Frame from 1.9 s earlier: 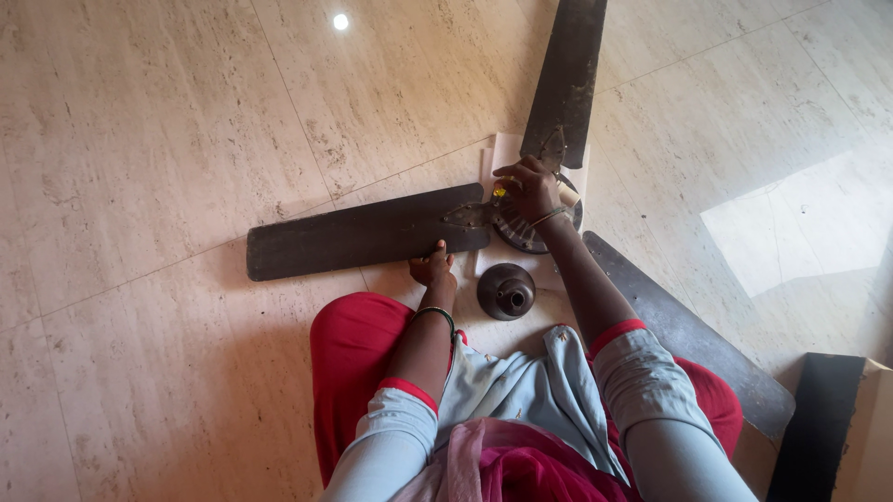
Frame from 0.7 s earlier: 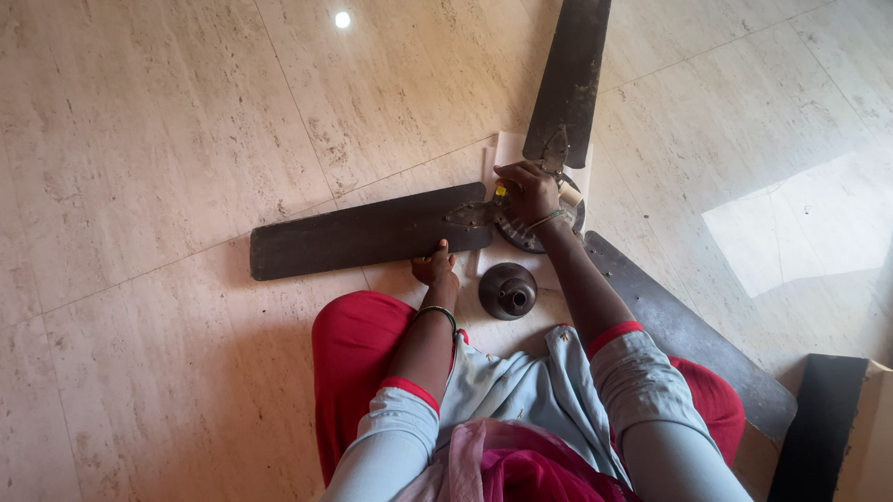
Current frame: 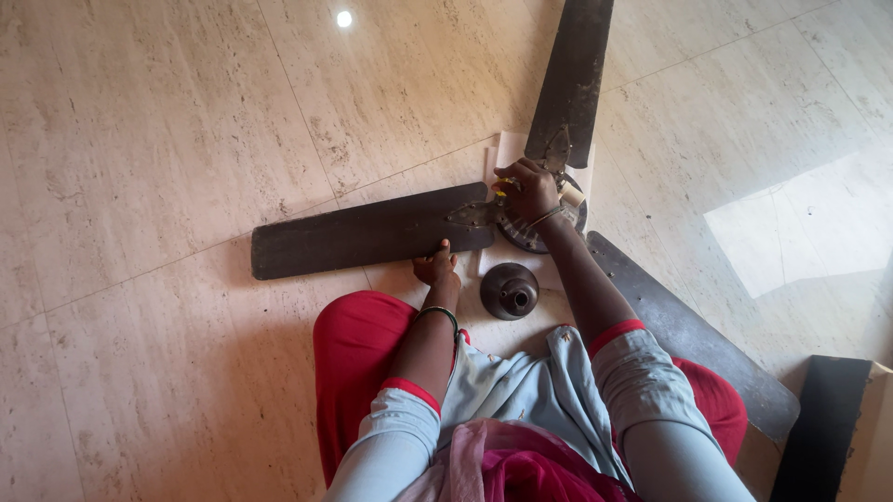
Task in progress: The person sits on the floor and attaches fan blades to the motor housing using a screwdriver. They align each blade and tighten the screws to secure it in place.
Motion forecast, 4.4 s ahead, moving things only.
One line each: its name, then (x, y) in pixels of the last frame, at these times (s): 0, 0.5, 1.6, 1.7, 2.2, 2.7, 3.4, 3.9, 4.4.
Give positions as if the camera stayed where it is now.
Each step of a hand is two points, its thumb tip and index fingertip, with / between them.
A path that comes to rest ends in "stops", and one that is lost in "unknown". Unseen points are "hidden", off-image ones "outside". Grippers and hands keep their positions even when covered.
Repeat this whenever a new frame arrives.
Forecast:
right hand: (495, 185)/(499, 172) (507, 178)/(503, 168) (509, 180)/(505, 165) (509, 178)/(504, 164) (515, 178)/(508, 165) (520, 182)/(512, 171) (511, 183)/(509, 170) stops

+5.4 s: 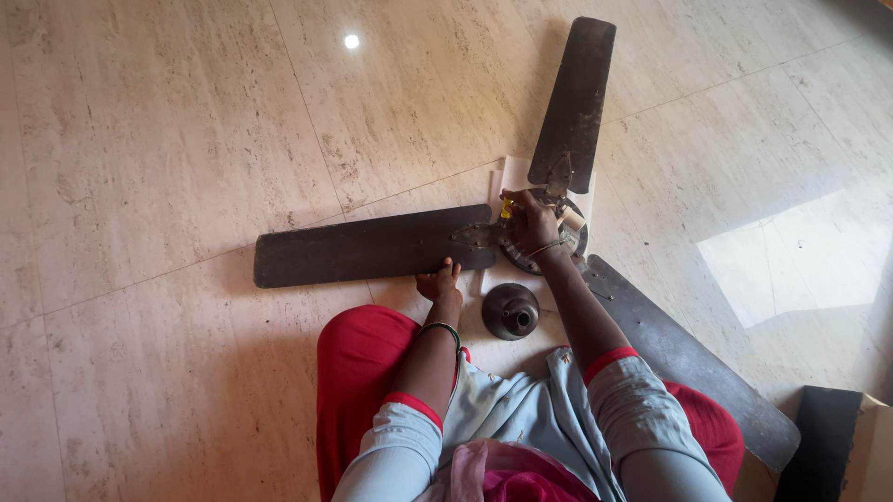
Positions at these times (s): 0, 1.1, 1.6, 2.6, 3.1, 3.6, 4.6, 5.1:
yellow-handled screwdriver: (507, 211) (506, 210) (505, 210) (507, 210) (515, 211) (531, 213) (588, 301) (566, 286)
left hand: (450, 264)/(434, 264) (454, 263)/(431, 270) (494, 253)/(474, 236) (470, 255)/(456, 260) (468, 251)/(438, 255) (471, 252)/(442, 246) (493, 280)/(493, 268) (482, 282)/(493, 276)
right hand: (513, 206)/(508, 194) (510, 201)/(513, 192) (511, 204)/(516, 196) (511, 204)/(515, 198) (522, 205)/(530, 198) (536, 214)/(550, 208) (622, 297)/(619, 291) (599, 286)/(598, 275)

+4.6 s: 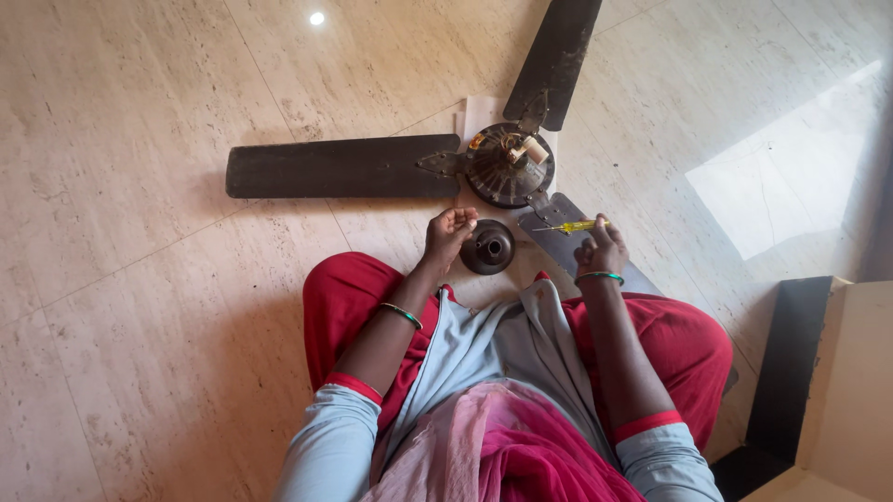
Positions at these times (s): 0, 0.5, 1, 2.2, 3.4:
yellow-handled screwdriver: (569, 227) (546, 216) (553, 240) (532, 198) (556, 198)
left hand: (474, 222)/(473, 211) (465, 227)/(475, 220) (393, 195)/(395, 203) (403, 200)/(406, 211) (396, 213)/(397, 211)
right hand: (601, 218)/(599, 212) (578, 210)/(575, 200) (569, 217)/(567, 207) (512, 205)/(542, 174) (535, 197)/(552, 188)

